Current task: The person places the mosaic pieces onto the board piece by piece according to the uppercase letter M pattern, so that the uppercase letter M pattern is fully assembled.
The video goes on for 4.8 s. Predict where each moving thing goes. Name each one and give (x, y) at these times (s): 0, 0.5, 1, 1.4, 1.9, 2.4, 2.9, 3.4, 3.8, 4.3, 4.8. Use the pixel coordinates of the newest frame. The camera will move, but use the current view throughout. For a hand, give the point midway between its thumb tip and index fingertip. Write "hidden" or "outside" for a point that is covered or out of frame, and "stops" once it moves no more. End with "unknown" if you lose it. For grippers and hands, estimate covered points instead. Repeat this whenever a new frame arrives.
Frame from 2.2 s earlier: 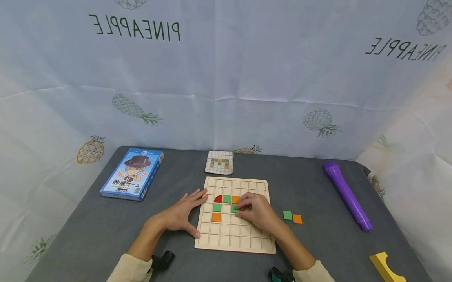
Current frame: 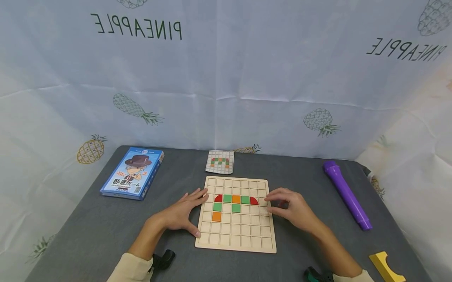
green square mosaic tile: (288, 215) (288, 215) (288, 215) (288, 215) (288, 215) (288, 216) (288, 212) (277, 208) (267, 210) (261, 210) (257, 210)
right hand: (267, 208) (287, 211) (288, 216) (287, 219) (288, 219) (287, 219) (287, 215) (278, 215) (268, 214) (261, 214) (257, 215)

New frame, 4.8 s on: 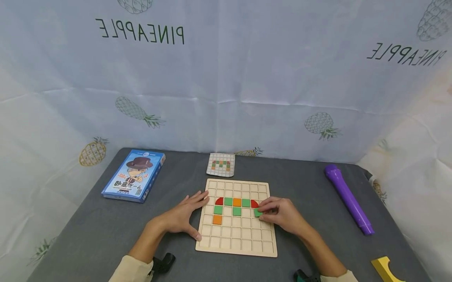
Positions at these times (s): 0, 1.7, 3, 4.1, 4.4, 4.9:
right hand: (258, 218) (255, 220) (262, 217) (297, 220) (300, 223) (298, 224)

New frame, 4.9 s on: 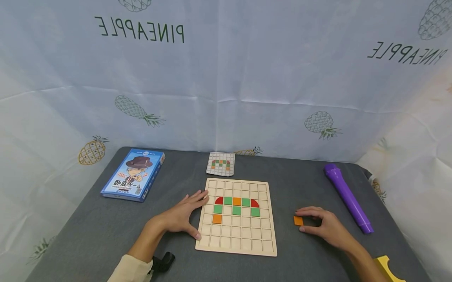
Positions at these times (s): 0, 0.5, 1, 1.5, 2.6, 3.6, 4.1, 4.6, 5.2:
orange square mosaic tile: (299, 221) (299, 221) (298, 220) (297, 215) (275, 214) (259, 222) (257, 222) stops
right hand: (299, 224) (298, 225) (298, 223) (297, 220) (275, 219) (259, 226) (257, 227) stops

